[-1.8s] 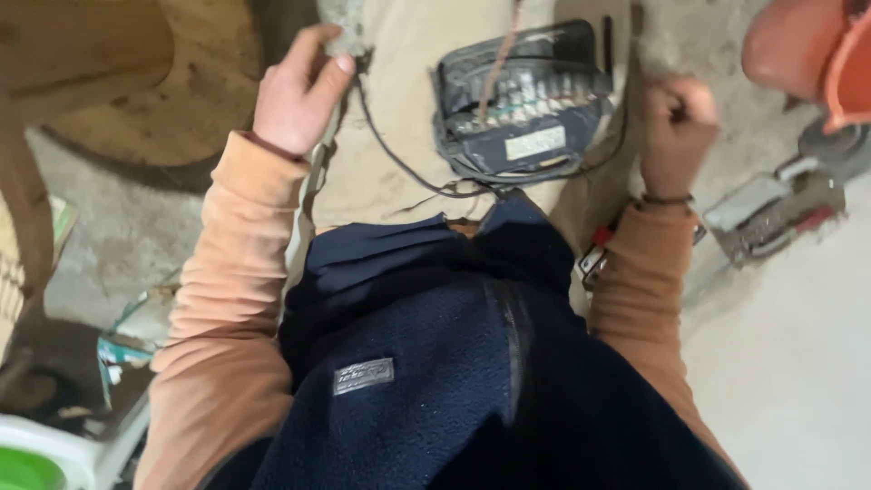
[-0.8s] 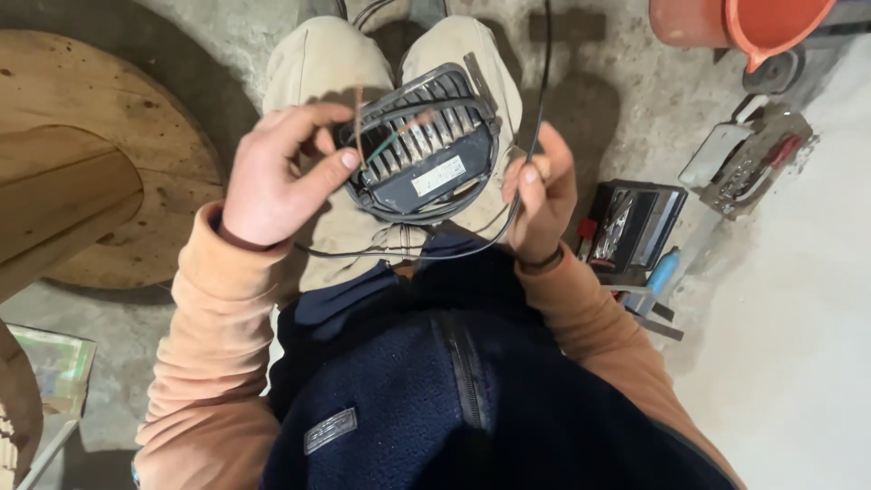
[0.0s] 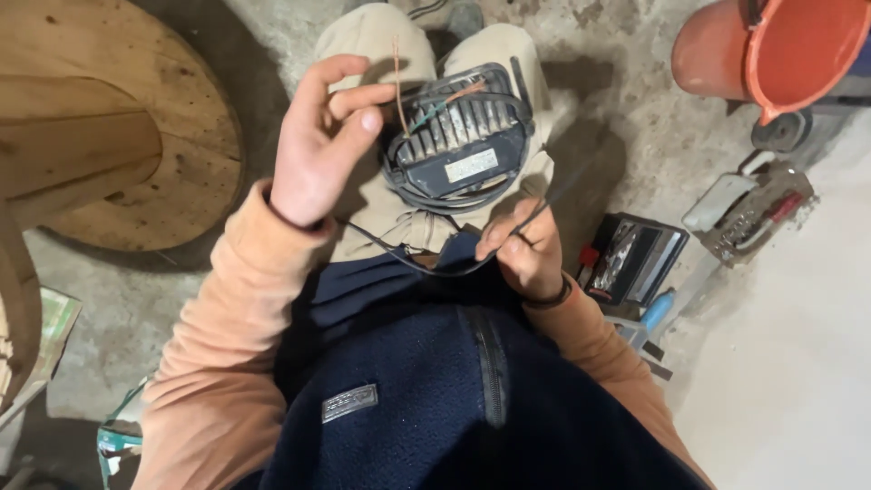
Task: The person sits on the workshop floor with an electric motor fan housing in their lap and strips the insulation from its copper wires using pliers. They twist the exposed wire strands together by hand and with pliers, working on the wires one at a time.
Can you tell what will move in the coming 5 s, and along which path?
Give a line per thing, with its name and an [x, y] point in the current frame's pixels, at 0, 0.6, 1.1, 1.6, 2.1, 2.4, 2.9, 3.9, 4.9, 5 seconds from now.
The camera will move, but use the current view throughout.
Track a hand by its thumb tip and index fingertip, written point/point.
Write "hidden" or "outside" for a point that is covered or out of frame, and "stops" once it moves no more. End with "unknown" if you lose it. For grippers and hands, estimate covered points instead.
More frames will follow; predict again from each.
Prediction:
black power cable with stripped wire ends: [435, 271] [410, 181] [421, 165] [421, 177] [394, 149] [423, 161] [409, 129] [415, 120] [415, 132] [415, 133]
black finned motor housing with wires: [456, 140] [456, 140] [456, 140] [456, 140] [456, 140] [456, 140] [456, 140] [454, 122] stops
left hand: [377, 113]/[370, 73] [404, 191]/[417, 183] [406, 167]/[420, 148] [406, 172]/[421, 172] [384, 153]/[378, 142] [411, 164]/[408, 157] [399, 138]/[397, 130] [407, 119]/[411, 112] [401, 129]/[405, 122] [401, 128]/[405, 124]
right hand: [514, 235]/[518, 206] [423, 230]/[416, 215] [440, 164]/[443, 149] [459, 164]/[457, 152] [447, 163]/[443, 161] [446, 156]/[436, 148] [439, 125]/[433, 127] [431, 119]/[432, 115] [442, 115]/[434, 114] [443, 115]/[436, 114]

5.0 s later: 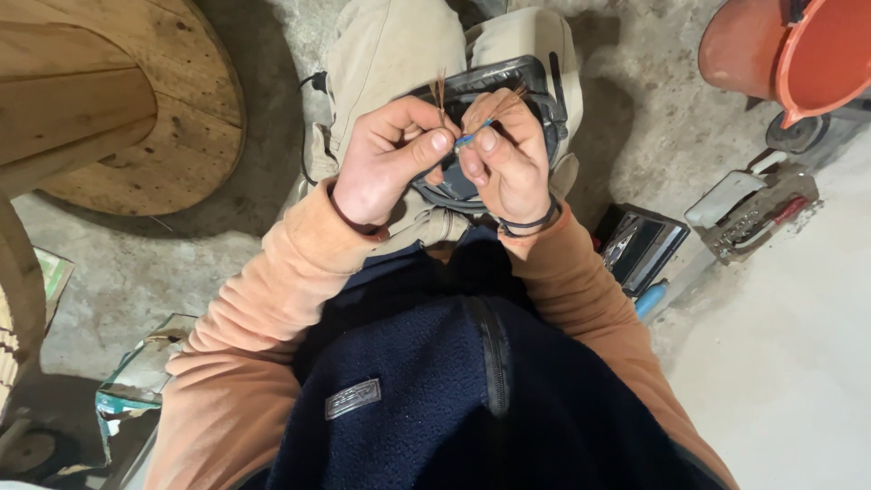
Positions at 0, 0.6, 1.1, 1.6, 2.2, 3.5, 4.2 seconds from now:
black power cable with stripped wire ends: [456, 143] [456, 143] [456, 137] [455, 136] [451, 133] [446, 128] [453, 129]
left hand: [441, 137]/[445, 131] [443, 135]/[444, 135] [444, 135]/[448, 127] [448, 139]/[448, 121] [442, 115]/[461, 116] [438, 121]/[434, 118] [446, 120]/[446, 115]
right hand: [490, 129]/[479, 124] [489, 127]/[478, 125] [485, 120]/[473, 118] [485, 117]/[473, 120] [487, 116]/[475, 122] [447, 122]/[458, 117] [457, 127]/[468, 129]

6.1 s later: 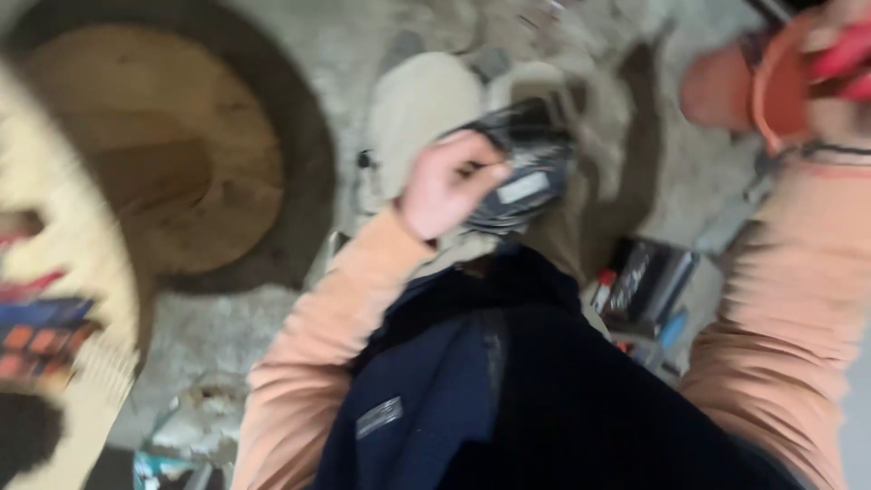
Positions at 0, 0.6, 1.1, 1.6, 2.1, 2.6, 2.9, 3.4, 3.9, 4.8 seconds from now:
black power cable with stripped wire ends: [476, 169] [508, 166] [524, 170] [525, 169] [523, 166] [522, 167] [522, 168] [524, 169] [522, 167] [516, 171]
black finned motor housing with wires: [509, 166] [547, 146] [539, 143] [530, 143] [522, 145] [514, 146] [511, 148] [512, 146] [512, 146] [525, 147]
red-handled pliers: hidden [675, 167] [650, 141] [583, 140] [570, 149] [564, 145] [563, 147] [560, 145] stops
left hand: [502, 174]/[492, 168] [509, 163]/[503, 157] [526, 167]/[522, 166] [524, 168]/[521, 170] [523, 167]/[523, 169] [522, 166]/[522, 168] [523, 167]/[520, 171] [523, 169]/[522, 171] [523, 167]/[520, 169] [519, 161]/[517, 165]

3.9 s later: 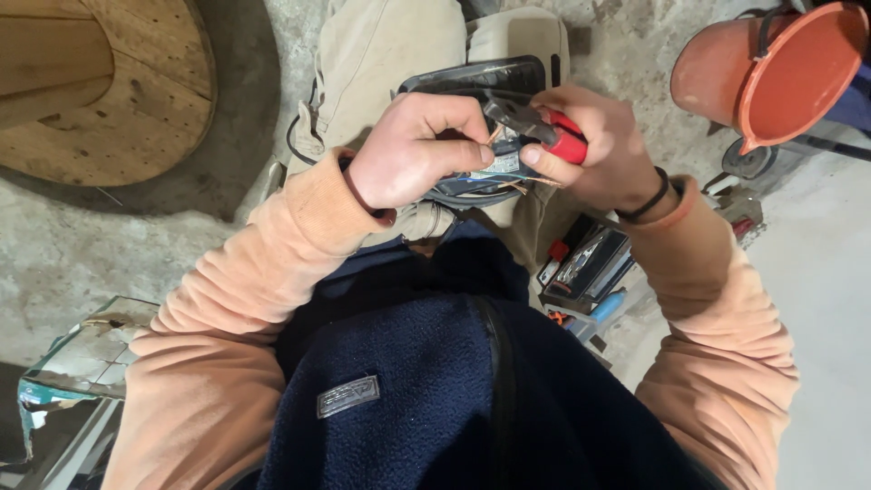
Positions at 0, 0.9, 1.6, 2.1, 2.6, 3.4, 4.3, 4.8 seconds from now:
black power cable with stripped wire ends: [486, 158] [478, 161] [458, 170] [468, 168] [472, 168] stops
black finned motor housing with wires: [476, 129] [493, 132] [496, 129] [489, 128] [489, 120] [508, 101] [517, 118] [510, 119]
red-handled pliers: [539, 129] [532, 127] [667, 90] [576, 114] [533, 128] [537, 137] stops
left hand: [487, 157]/[484, 159] [483, 150]/[480, 154] [466, 157]/[465, 161] [476, 156]/[476, 158] [479, 163]/[486, 154] [478, 162]/[498, 135] [490, 159]/[507, 140] [490, 158]/[507, 149]
right hand: [524, 154]/[535, 102] [527, 133]/[544, 103] [645, 105]/[621, 88] [563, 156]/[559, 100] [531, 142]/[556, 67] [554, 123]/[568, 69] [544, 134]/[563, 104] [526, 146]/[549, 112]

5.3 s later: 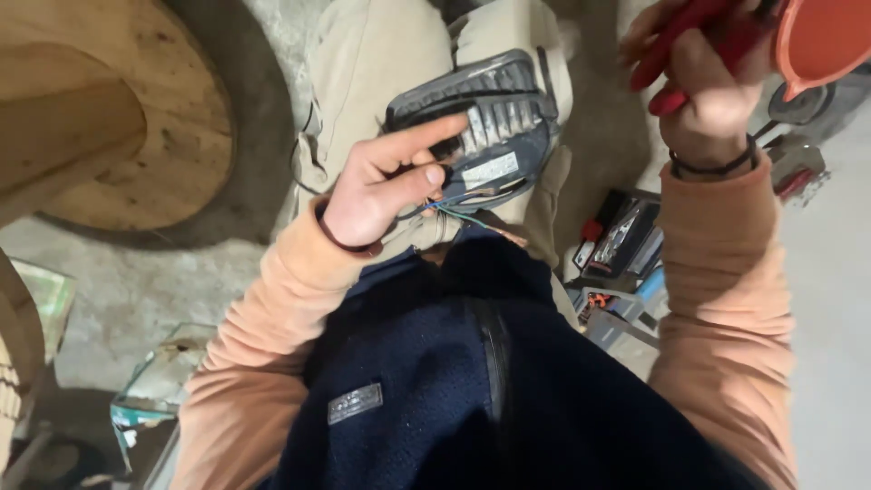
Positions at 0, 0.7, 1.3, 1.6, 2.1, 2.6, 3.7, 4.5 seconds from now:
black power cable with stripped wire ends: [429, 195] [419, 187] [435, 154] [444, 153] [445, 145] [445, 151] [419, 165] [425, 170]
black finned motor housing with wires: [474, 128] [463, 127] [490, 126] [496, 128] [491, 122] [487, 116] [481, 116] [478, 114]
red-handled pliers: [705, 38] [614, 52] [640, 94] [623, 136] [499, 129] [515, 88] stops
left hand: [439, 175]/[457, 125] [433, 151]/[452, 132] [449, 141]/[457, 96] [457, 154]/[459, 94] [448, 144]/[432, 92] [435, 142]/[424, 112] [399, 101]/[403, 99] [430, 186]/[421, 144]
right hand: [676, 43]/[679, 9] [565, 116]/[556, 39] [612, 168]/[583, 133] [603, 176]/[591, 157] [496, 166]/[531, 120] [462, 153]/[457, 137] [423, 166]/[431, 158] [446, 158]/[443, 146]

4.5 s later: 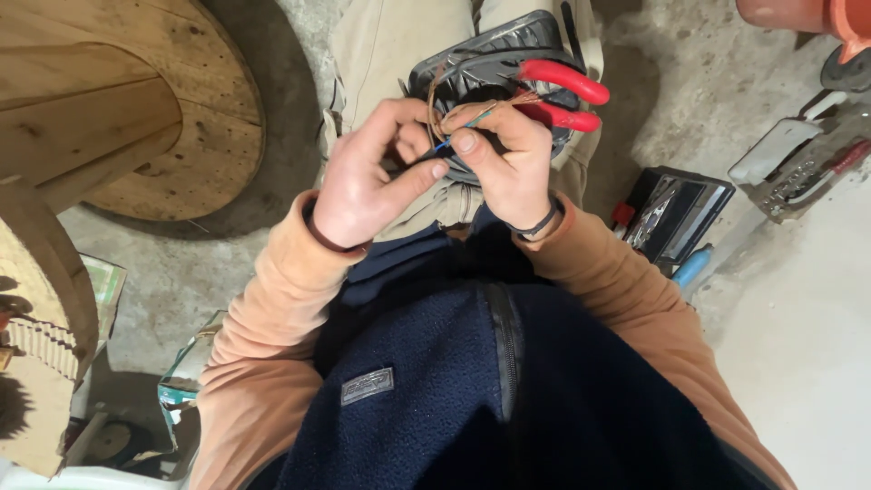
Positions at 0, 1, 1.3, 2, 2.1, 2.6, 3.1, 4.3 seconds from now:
black power cable with stripped wire ends: [435, 148] [468, 139] [477, 129] [482, 126] [482, 126] [480, 122] [477, 126] [483, 136]
black finned motor housing with wires: [487, 93] [502, 94] [505, 96] [484, 97] [480, 97] [464, 102] [454, 103] [461, 97]
left hand: [439, 164]/[431, 122] [459, 138]/[465, 136] [472, 130]/[477, 102] [472, 122]/[477, 111] [471, 123]/[478, 108] [467, 129]/[471, 110] [467, 128]/[464, 113] [469, 139]/[462, 130]
right hand: [456, 136]/[453, 126] [470, 132]/[472, 127] [470, 127]/[468, 129] [485, 130]/[502, 112] [486, 128]/[502, 117] [488, 124]/[502, 116] [486, 119]/[499, 110] [512, 123]/[512, 117]

